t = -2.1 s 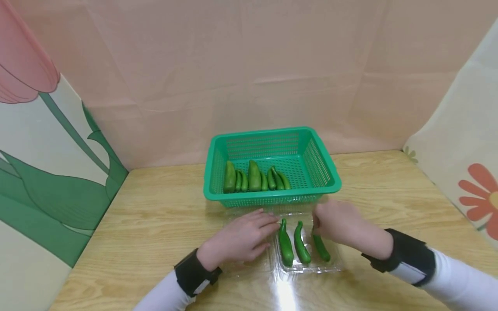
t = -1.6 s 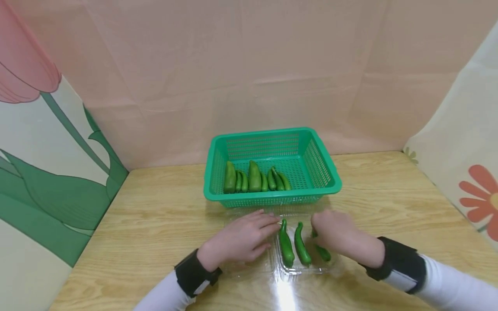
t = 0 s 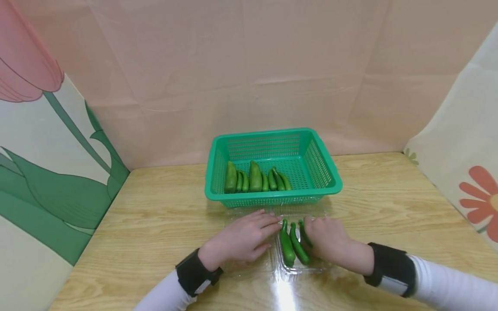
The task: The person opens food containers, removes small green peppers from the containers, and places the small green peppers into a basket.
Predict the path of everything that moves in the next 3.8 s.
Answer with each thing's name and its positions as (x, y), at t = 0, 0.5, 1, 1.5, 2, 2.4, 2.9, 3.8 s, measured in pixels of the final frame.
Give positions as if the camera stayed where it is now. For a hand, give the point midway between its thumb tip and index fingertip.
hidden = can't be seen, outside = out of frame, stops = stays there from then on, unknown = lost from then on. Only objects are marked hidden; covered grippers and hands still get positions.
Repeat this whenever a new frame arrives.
small green pepper: (304, 236) (304, 235) (305, 234) (305, 233) (306, 225) (308, 217) (302, 200) (291, 162)
right hand: (321, 236) (317, 234) (316, 233) (317, 234) (319, 231) (319, 221) (316, 205) (304, 163)

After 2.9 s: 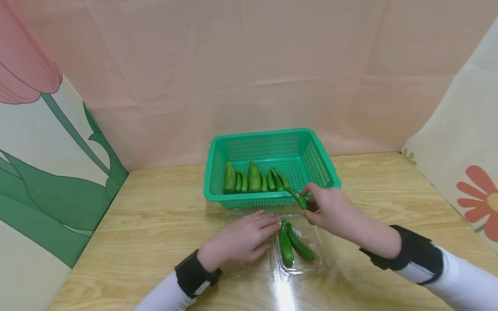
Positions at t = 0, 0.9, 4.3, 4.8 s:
small green pepper: (301, 200) (289, 162) hidden (292, 180)
right hand: (315, 205) (302, 164) unknown

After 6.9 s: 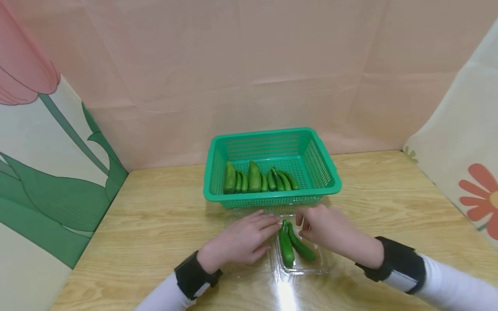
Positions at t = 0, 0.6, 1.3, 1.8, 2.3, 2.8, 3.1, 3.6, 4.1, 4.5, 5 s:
small green pepper: (299, 244) (296, 241) (295, 239) (295, 239) (297, 236) (302, 231) (306, 228) (306, 212) (303, 196) (300, 181) hidden
right hand: (314, 231) (313, 245) (309, 243) (310, 240) (315, 239) (319, 238) (319, 235) (320, 216) (314, 195) (310, 177) unknown

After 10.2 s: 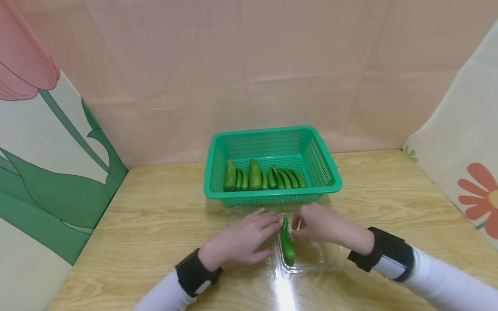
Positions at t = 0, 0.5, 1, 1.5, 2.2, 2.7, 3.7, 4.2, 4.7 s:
plump small green pepper: (287, 243) (288, 245) (289, 246) (288, 245) (293, 242) (303, 232) (303, 198) (297, 180) hidden
right hand: (306, 234) (303, 240) (301, 241) (300, 241) (305, 240) (314, 231) (314, 196) (310, 179) unknown

